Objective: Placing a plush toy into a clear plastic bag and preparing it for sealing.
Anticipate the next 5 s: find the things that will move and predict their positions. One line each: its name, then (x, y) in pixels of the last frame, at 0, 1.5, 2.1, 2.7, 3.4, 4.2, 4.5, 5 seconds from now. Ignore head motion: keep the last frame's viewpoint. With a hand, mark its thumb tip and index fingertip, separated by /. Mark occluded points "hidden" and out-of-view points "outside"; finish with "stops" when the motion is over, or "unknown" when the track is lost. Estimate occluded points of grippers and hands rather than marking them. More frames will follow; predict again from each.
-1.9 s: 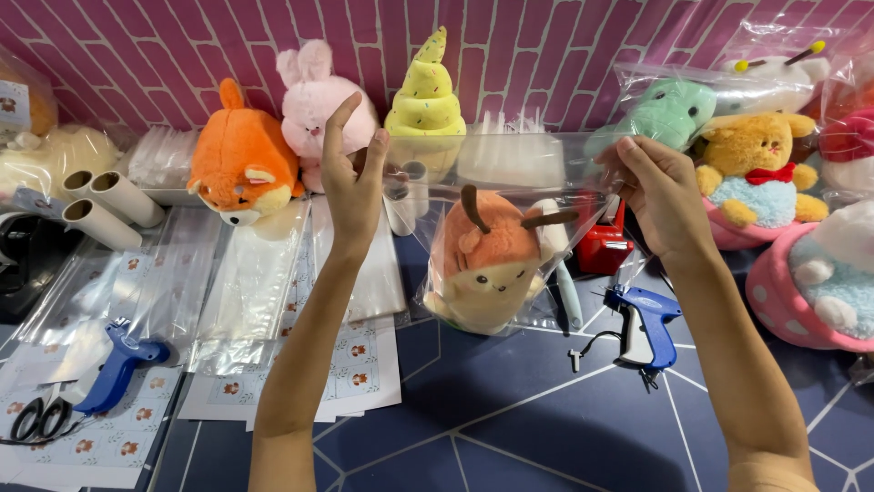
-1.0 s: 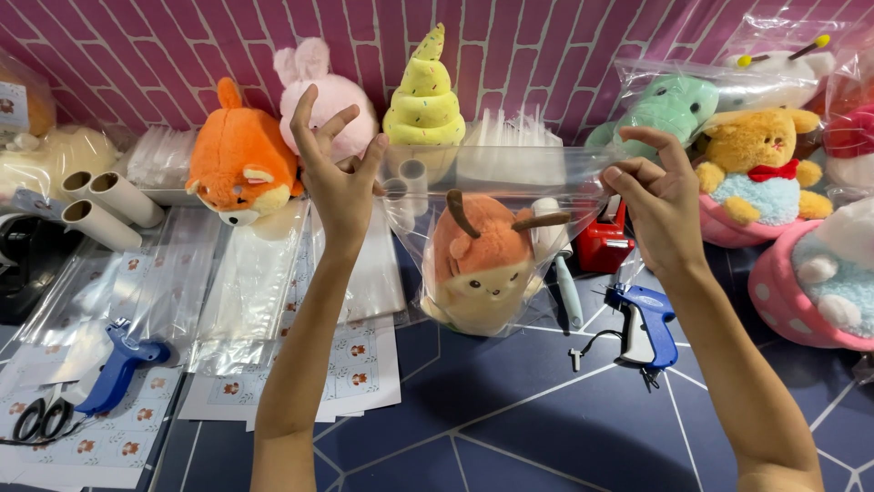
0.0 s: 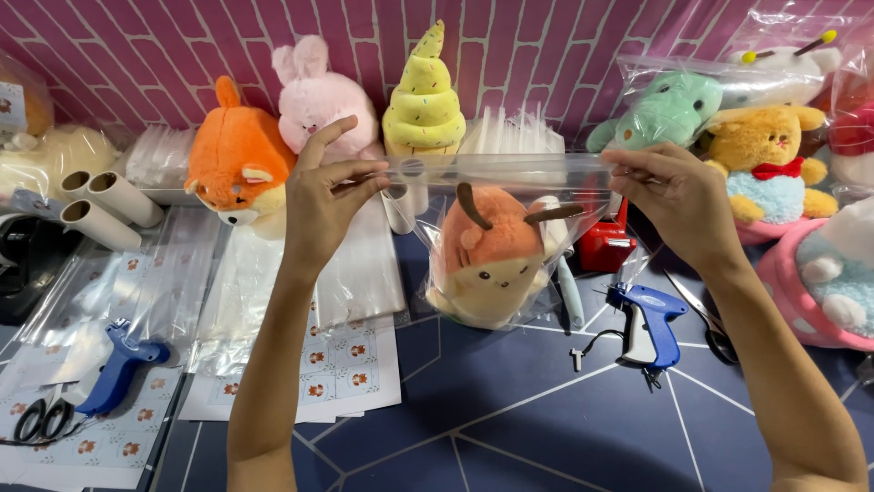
orange snail plush in a clear plastic bag: (490, 246) (480, 252) (482, 256) stops
left hand: (388, 181)/(383, 156) (385, 178)/(396, 159) (396, 197)/(402, 177) (397, 202)/(403, 197) (388, 194)/(388, 177) (384, 171)/(390, 166) (385, 173)/(370, 157) (373, 180)/(392, 179)
right hand: (614, 183)/(608, 153) (579, 209)/(570, 184) (576, 209)/(569, 189) (572, 203)/(566, 195) (578, 199)/(569, 191) (592, 193)/(584, 183) (596, 194)/(592, 159) (610, 191)/(607, 175)

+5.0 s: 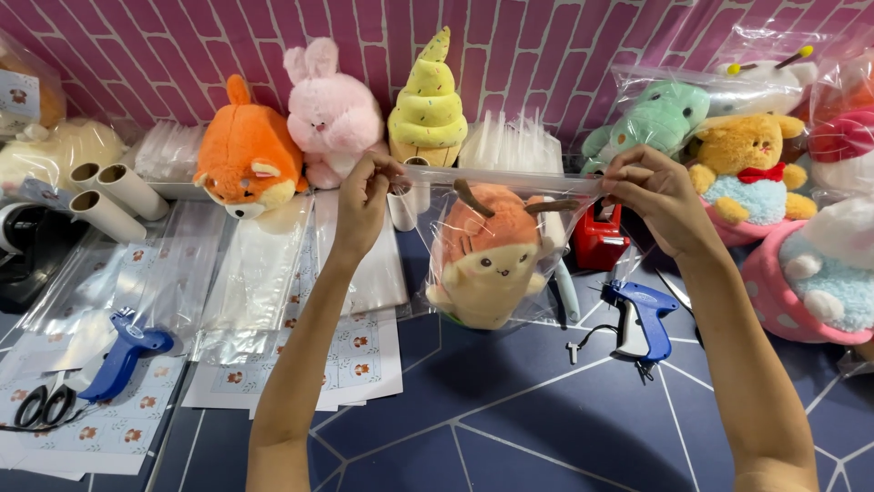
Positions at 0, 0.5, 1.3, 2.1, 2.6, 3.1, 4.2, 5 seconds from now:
left hand: (384, 171)/(402, 171) (422, 194)/(409, 167) (408, 175)/(409, 167) (411, 171)/(410, 169) (408, 171)/(407, 169) (407, 173)/(408, 168) (412, 173)/(413, 166) (407, 175)/(394, 149)
right hand: (607, 186)/(604, 171) (581, 209)/(589, 179) (587, 193)/(578, 191) (589, 179)/(583, 179) (586, 168)/(586, 146) (593, 173)/(581, 166) (565, 198)/(563, 195) (557, 219)/(557, 211)

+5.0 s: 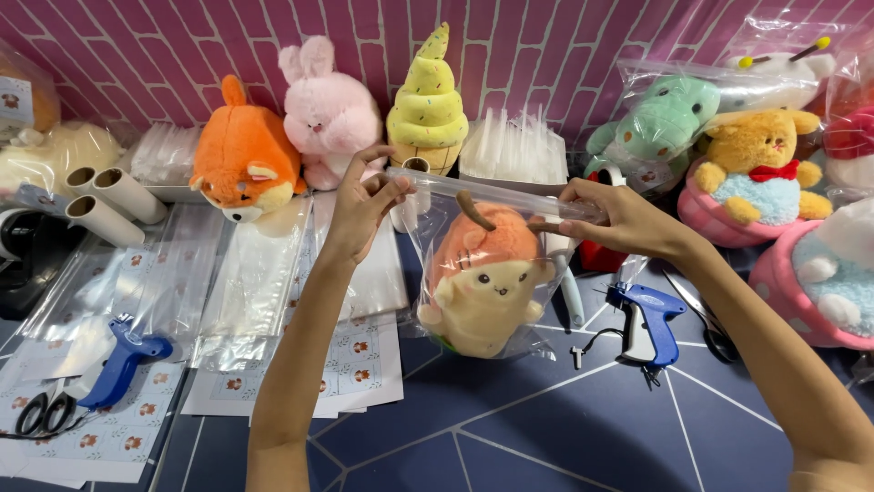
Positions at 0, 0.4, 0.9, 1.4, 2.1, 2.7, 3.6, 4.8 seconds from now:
left hand: (405, 180)/(391, 153) (408, 186)/(403, 173) (412, 184)/(406, 170) (401, 179)/(389, 164) (406, 172)/(396, 162) (404, 165)/(395, 159) (419, 157)/(411, 156) (401, 166)/(371, 139)
right hand: (560, 225)/(561, 215) (570, 206)/(568, 204) (574, 217)/(575, 217) (566, 220)/(566, 226) (565, 192)/(571, 204) (576, 183)/(581, 200) (591, 210)/(598, 225) (590, 201)/(590, 198)

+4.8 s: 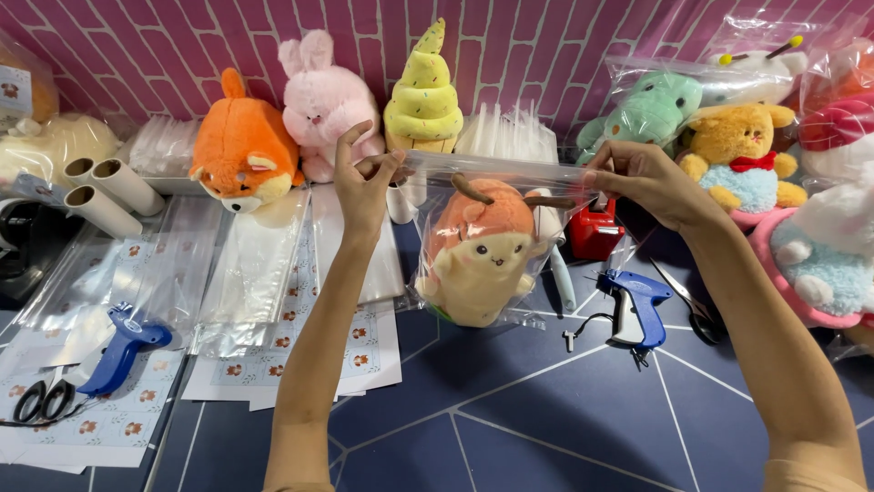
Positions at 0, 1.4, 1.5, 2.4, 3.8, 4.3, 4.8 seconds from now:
orange snail plush in a clear plastic bag: (479, 242) (480, 238) (481, 239) (482, 222) (483, 210) (486, 215) (484, 221)
left hand: (400, 150)/(371, 124) (391, 157)/(387, 165) (390, 159)/(389, 171) (380, 146)/(388, 149) (388, 146)/(374, 111) (385, 150)/(378, 122) (388, 159)/(397, 168)
right hand: (579, 181)/(579, 178) (580, 156)/(576, 158) (581, 154)/(576, 158) (594, 142)/(588, 139) (598, 135)/(589, 135) (606, 135)/(597, 141) (596, 137)/(588, 151)

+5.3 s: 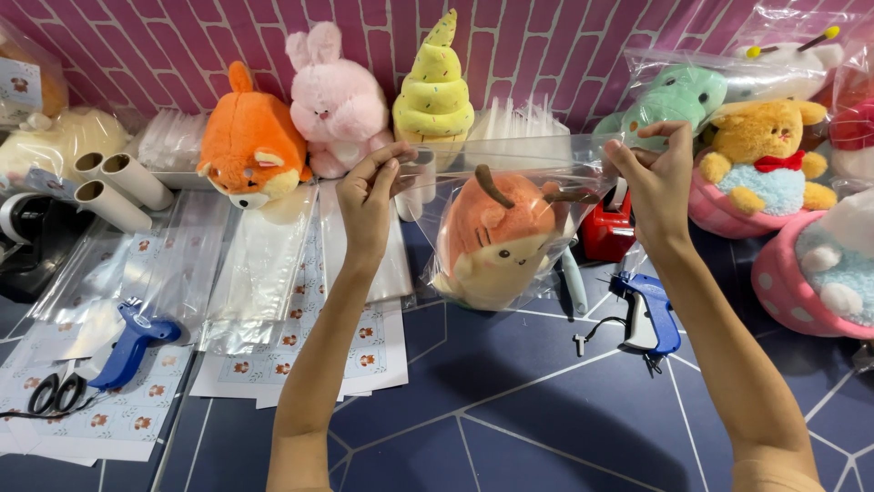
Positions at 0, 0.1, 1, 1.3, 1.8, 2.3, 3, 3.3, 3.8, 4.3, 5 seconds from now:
left hand: (393, 161)/(406, 145) (394, 163)/(406, 146) (387, 157)/(387, 137) (399, 156)/(390, 139) (392, 156)/(392, 149) (396, 159)/(395, 149) (408, 166)/(404, 152) (403, 161)/(399, 146) (402, 175)/(403, 152) (400, 174)/(405, 164) (410, 161)/(408, 159)
right hand: (611, 138)/(637, 130) (615, 141)/(639, 124) (601, 155)/(607, 144) (604, 157)/(613, 137) (604, 156)/(608, 137) (616, 155)/(613, 141) (609, 173)/(610, 153) (608, 170)/(609, 153) (606, 169)/(604, 165) (598, 169)/(601, 171) (600, 162)/(598, 154)

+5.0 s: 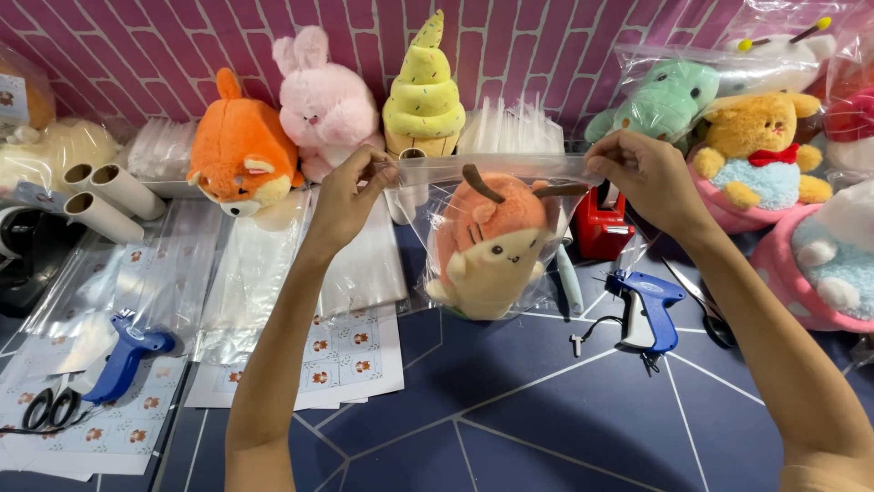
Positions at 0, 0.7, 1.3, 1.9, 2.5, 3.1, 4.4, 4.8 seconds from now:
left hand: (396, 167)/(395, 165) (385, 166)/(394, 158) (381, 162)/(390, 150) (371, 164)/(349, 136) (394, 177)/(394, 163) (401, 201)/(397, 175) (393, 179)/(395, 180) (388, 180)/(392, 180)
right hand: (589, 163)/(586, 154) (585, 165)/(577, 157) (578, 166)/(568, 147) (584, 169)/(576, 160) (593, 171)/(583, 153) (580, 177)/(565, 168) (571, 191)/(567, 182) (582, 182)/(572, 182)

